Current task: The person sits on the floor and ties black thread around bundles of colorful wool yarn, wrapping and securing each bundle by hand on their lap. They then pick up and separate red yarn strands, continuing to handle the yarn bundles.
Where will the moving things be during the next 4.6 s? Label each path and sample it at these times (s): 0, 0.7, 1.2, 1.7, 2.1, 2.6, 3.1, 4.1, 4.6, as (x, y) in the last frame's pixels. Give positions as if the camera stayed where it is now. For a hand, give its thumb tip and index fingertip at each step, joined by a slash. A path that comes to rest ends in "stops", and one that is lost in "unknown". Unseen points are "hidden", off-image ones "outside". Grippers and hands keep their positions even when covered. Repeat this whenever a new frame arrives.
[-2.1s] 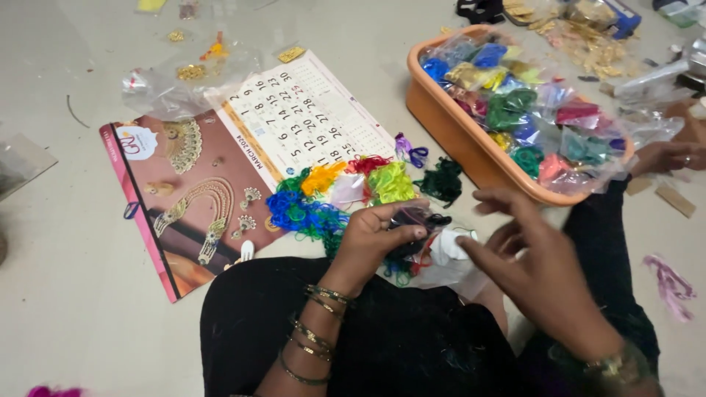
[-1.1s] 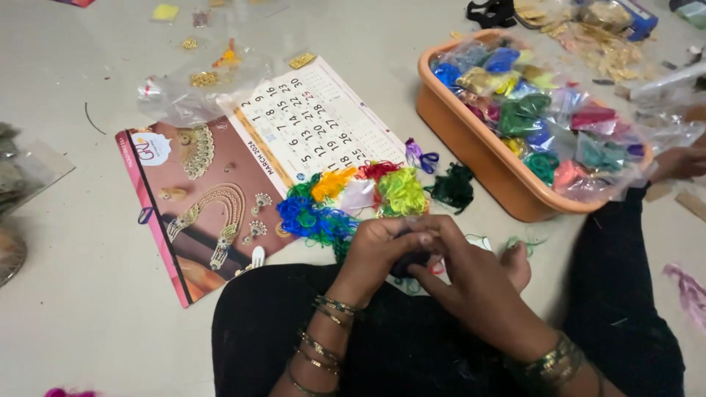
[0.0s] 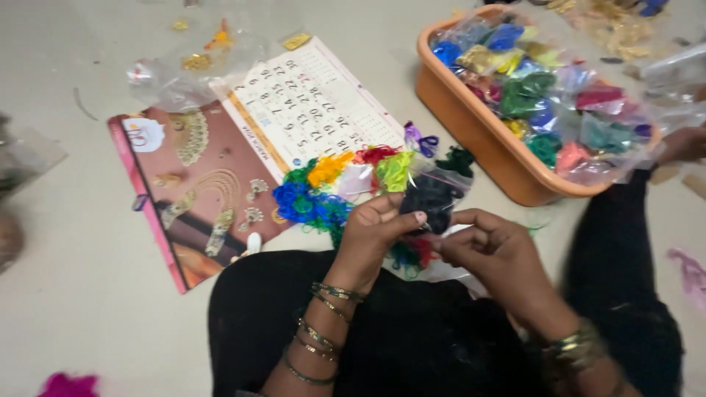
small clear bag of black thread: (431, 202) (422, 238) (393, 238) (437, 247) (433, 252) (599, 103) (570, 118) stops
lime green yarn bundle: (395, 170) (395, 170) (395, 170) (395, 170) (395, 170) (395, 170) (395, 170) (365, 137) (415, 191)
left hand: (418, 216)/(423, 199) (422, 219)/(429, 201) (398, 215)/(400, 214) (414, 226)/(417, 202) (414, 265)/(414, 257) (348, 214)/(353, 206) (304, 186)/(310, 179) (225, 187)/(231, 177) (232, 178)/(239, 168)
right hand: (444, 245)/(442, 226) (447, 219)/(439, 209) (422, 231)/(428, 229) (466, 245)/(458, 237) (465, 252)/(459, 249) (624, 110)/(613, 119) (514, 148)/(510, 144) (385, 129)/(380, 124) (426, 171)/(421, 165)

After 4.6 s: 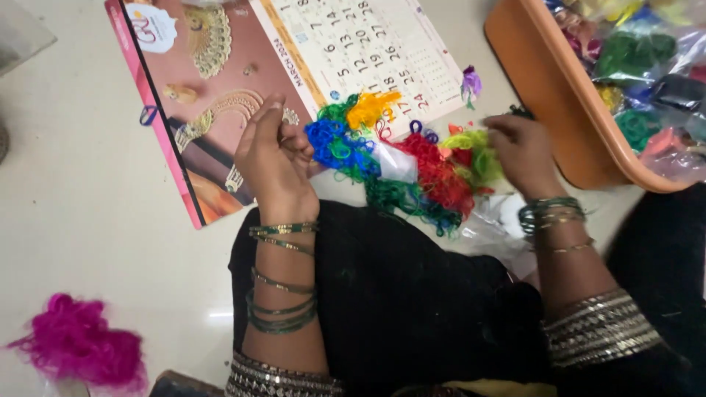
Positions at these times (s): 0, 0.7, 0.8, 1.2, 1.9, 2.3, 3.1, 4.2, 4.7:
lime green yarn bundle: (477, 156) (493, 158) (493, 158) (493, 158) (493, 158) (500, 199) (422, 203) (423, 199) (415, 194)
red yarn bundle: (422, 153) (419, 147) (414, 147) (472, 102) (555, 225) (620, 322) outside outside outside
left hand: (275, 108)/(282, 95) (281, 102)/(287, 91) (282, 102)/(289, 92) (291, 106)/(300, 96) (330, 122)/(340, 114) (511, 245)/(521, 182) (426, 176)/(424, 182) (436, 158)/(412, 173) (409, 137)/(384, 157)
right hand: (492, 133)/(486, 124) (436, 135)/(436, 134) (430, 141)/(433, 138) (499, 76)/(484, 74) (577, 208)/(601, 209) (592, 266)/(564, 266) outside outside outside

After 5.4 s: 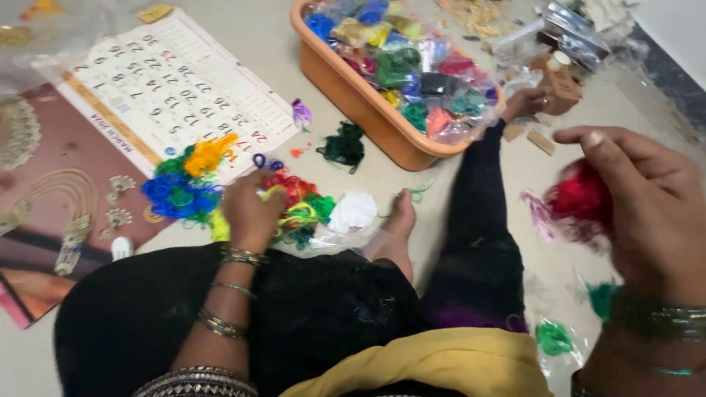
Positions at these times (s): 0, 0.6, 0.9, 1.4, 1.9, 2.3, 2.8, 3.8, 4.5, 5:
lime green yarn bundle: (224, 221) (146, 236) stops
red yarn bundle: (581, 200) (336, 193) (301, 171) (270, 177) (264, 182) (265, 169) (301, 164) (329, 188) (323, 196) (316, 195)
left hand: (282, 195)/(272, 177) (262, 159)/(289, 139) (282, 181)/(294, 191) (237, 167)/(252, 161) (230, 165)/(251, 153) (240, 162)/(263, 144) (235, 162)/(250, 167) (274, 173)/(290, 181) (289, 182)/(297, 155) (282, 173)/(300, 175)
right hand: (592, 138)/(563, 138) (327, 160)/(307, 125) (320, 140)/(304, 119) (337, 162)/(324, 154) (331, 154)/(322, 151) (289, 172)/(291, 159) (338, 148)/(323, 143) (342, 151)/(333, 147) (330, 166)/(314, 147) (362, 156)/(351, 141)

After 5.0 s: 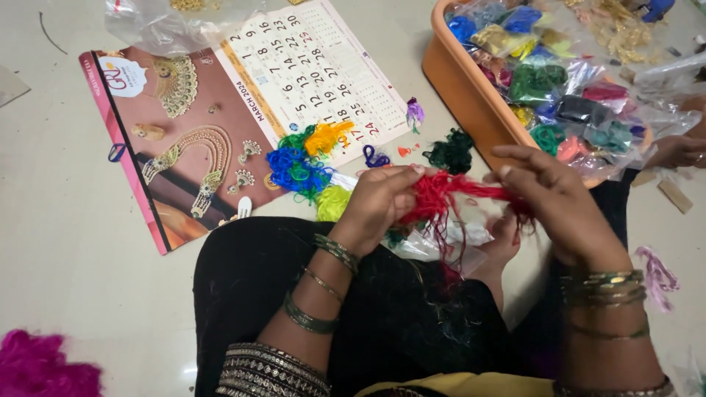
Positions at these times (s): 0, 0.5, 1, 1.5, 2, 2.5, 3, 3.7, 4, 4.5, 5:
red yarn bundle: (446, 198) (418, 195) (456, 194) (455, 214) (413, 203) (447, 182) (453, 203) (461, 203) (467, 212) (450, 186) (341, 245)
left hand: (418, 170)/(434, 176) (407, 165)/(428, 160) (408, 162)/(421, 171) (426, 167)/(452, 182) (406, 154)/(443, 152) (395, 152)/(416, 159) (388, 153)/(419, 138) (373, 142)/(408, 127) (389, 165)/(405, 136) (347, 153)/(349, 129) (189, 231)/(184, 199)
right hand: (510, 172)/(498, 153) (418, 201)/(433, 178) (501, 161)/(494, 166) (508, 159)/(497, 156) (508, 179)/(491, 186) (510, 171)/(500, 173) (510, 171)/(502, 175) (529, 170)/(525, 165) (571, 169)/(560, 170) (584, 176)/(555, 175) (470, 208)/(475, 226)

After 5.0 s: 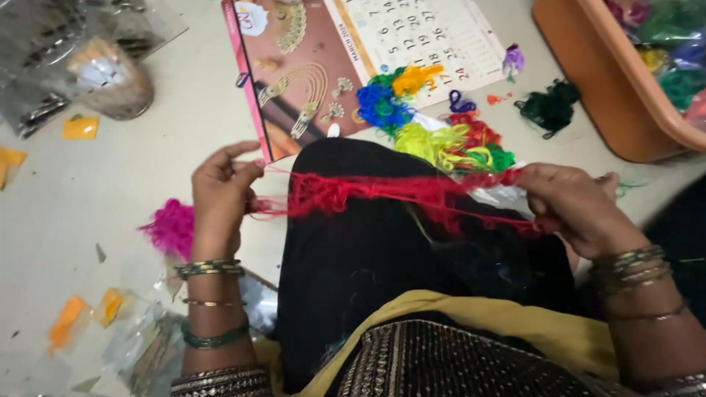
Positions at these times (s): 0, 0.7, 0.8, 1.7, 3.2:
red yarn bundle: (381, 193) (381, 239) (385, 238) (452, 262) (361, 252)
left hand: (258, 167)/(256, 143) (316, 227)/(307, 210) (313, 220)/(309, 213) (397, 244)/(404, 240) (264, 219)/(261, 203)
right hand: (525, 168)/(529, 188) (449, 228)/(440, 219) (447, 234)/(436, 228) (497, 197)/(474, 199) (474, 250)/(458, 222)

